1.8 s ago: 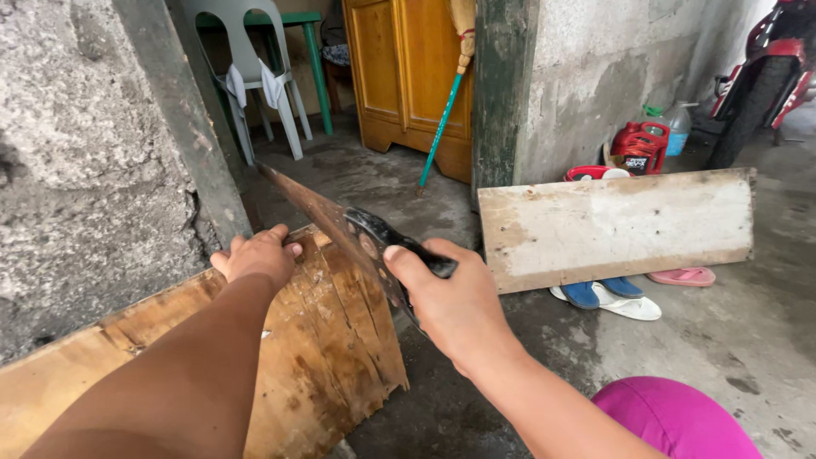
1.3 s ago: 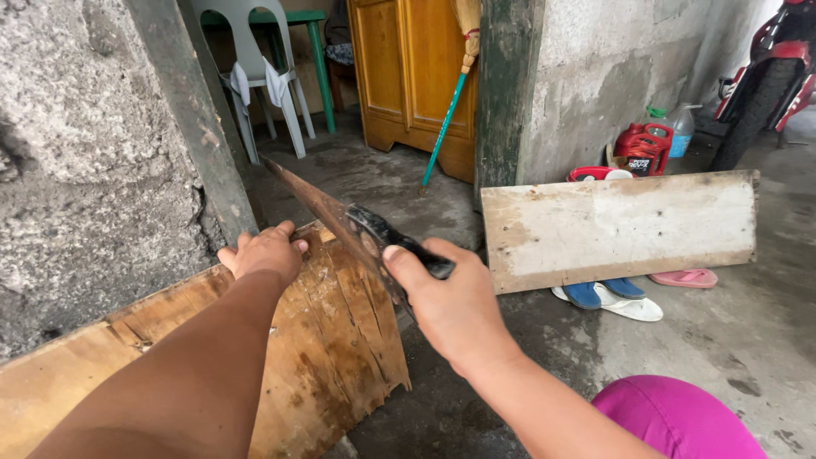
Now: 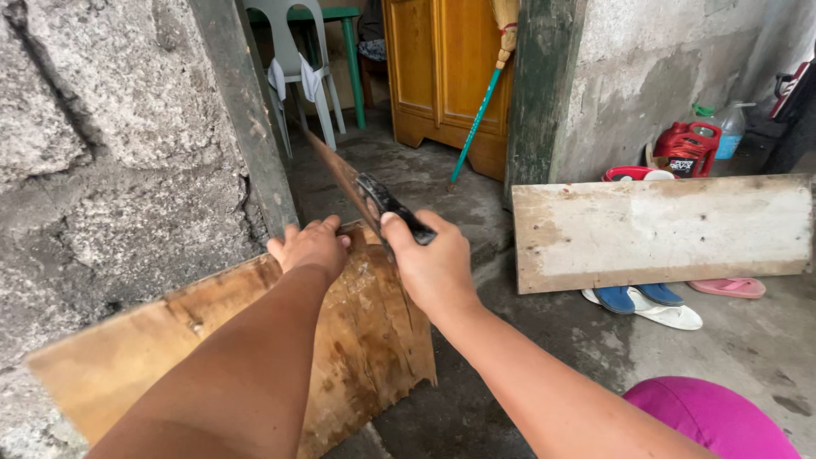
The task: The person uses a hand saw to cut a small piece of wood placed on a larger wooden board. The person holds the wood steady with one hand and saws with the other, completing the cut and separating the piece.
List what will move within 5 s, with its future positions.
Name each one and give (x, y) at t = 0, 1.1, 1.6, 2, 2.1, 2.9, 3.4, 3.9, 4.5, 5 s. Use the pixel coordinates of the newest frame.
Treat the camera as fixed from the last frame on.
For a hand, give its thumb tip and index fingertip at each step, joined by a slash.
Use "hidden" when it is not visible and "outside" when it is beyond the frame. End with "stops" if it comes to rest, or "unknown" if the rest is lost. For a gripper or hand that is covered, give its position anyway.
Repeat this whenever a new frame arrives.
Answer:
hand saw with black handle: (360, 195) (381, 192) (396, 176) (355, 189) (348, 195) (341, 259) (381, 314) (428, 316) (436, 293) (414, 260)
worn brown plywood board: (255, 351) (262, 362) (238, 378) (115, 447) outside outside outside (148, 389) stops
left hand: (348, 238)/(340, 225) (360, 245)/(354, 234) (334, 243)/(331, 239) (272, 259)/(271, 241) (235, 274)/(235, 254) (76, 330)/(89, 306) (167, 318)/(158, 279) (261, 321)/(268, 301) (355, 327)/(349, 309) (382, 308)/(377, 300)
right hand: (391, 215)/(398, 237) (408, 220)/(414, 246) (428, 177)/(433, 205) (394, 209)/(396, 238) (385, 216)/(388, 245) (367, 267)/(375, 285) (399, 314)/(403, 335) (445, 314)/(450, 335) (456, 303)/(466, 308) (442, 266)/(451, 273)

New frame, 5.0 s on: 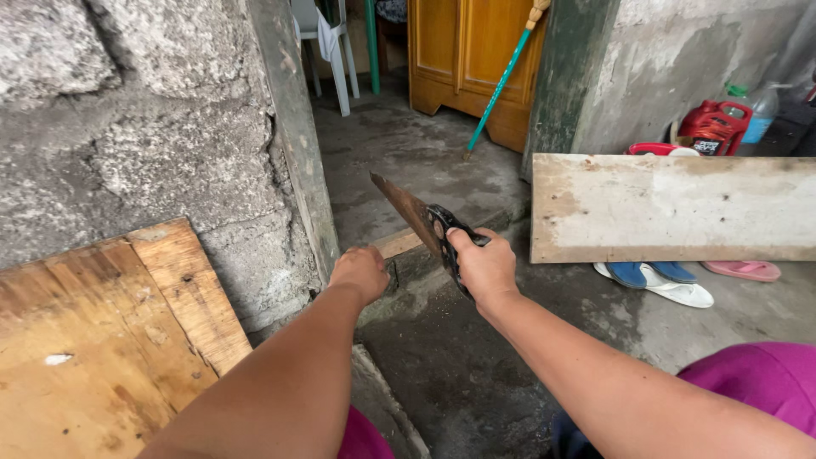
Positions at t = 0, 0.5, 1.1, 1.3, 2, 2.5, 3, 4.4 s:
hand saw with black handle: (422, 224) (413, 211) (428, 202) (439, 200) (448, 195) (446, 187) (455, 164) outside
left hand: (384, 274)/(378, 266) (425, 212)/(436, 234) (462, 205)/(460, 224) (474, 206)/(472, 222) (485, 193)/(475, 214) (483, 197)/(470, 210) (484, 188)/(472, 199) outside
right hand: (452, 231)/(459, 240) (445, 218)/(443, 246) (461, 211)/(455, 246) (474, 212)/(469, 247) (479, 207)/(474, 237) (480, 217)/(471, 234) (479, 214)/(482, 231) outside

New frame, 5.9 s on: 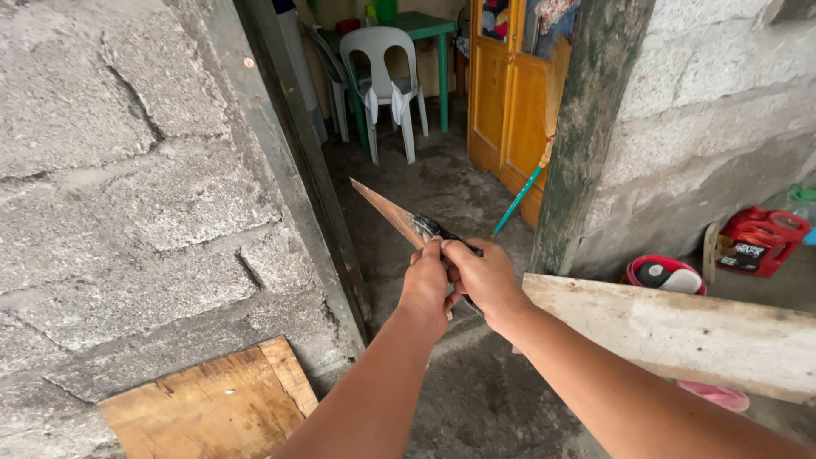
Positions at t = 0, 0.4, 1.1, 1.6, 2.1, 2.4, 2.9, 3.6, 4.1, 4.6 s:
hand saw with black handle: (413, 228) (388, 219) (429, 187) (478, 168) (451, 175) (443, 210) (435, 249) (433, 282) (440, 309) (444, 312)
left hand: (436, 240)/(447, 247) (414, 236)/(431, 243) (454, 203)/(467, 210) (498, 186)/(506, 194) (467, 191)/(474, 201) (452, 225)/(458, 231) (437, 257)/(440, 259) (426, 287)/(424, 286) (420, 303)/(420, 303) (421, 300)/(422, 300)
right hand: (447, 242)/(440, 261) (423, 237)/(417, 255) (467, 198)/(463, 217) (515, 179)/(512, 197) (482, 186)/(478, 202) (465, 219)/(461, 234) (456, 257)/(452, 266) (453, 287)/(451, 297) (460, 319)/(456, 329) (464, 322)/(463, 334)

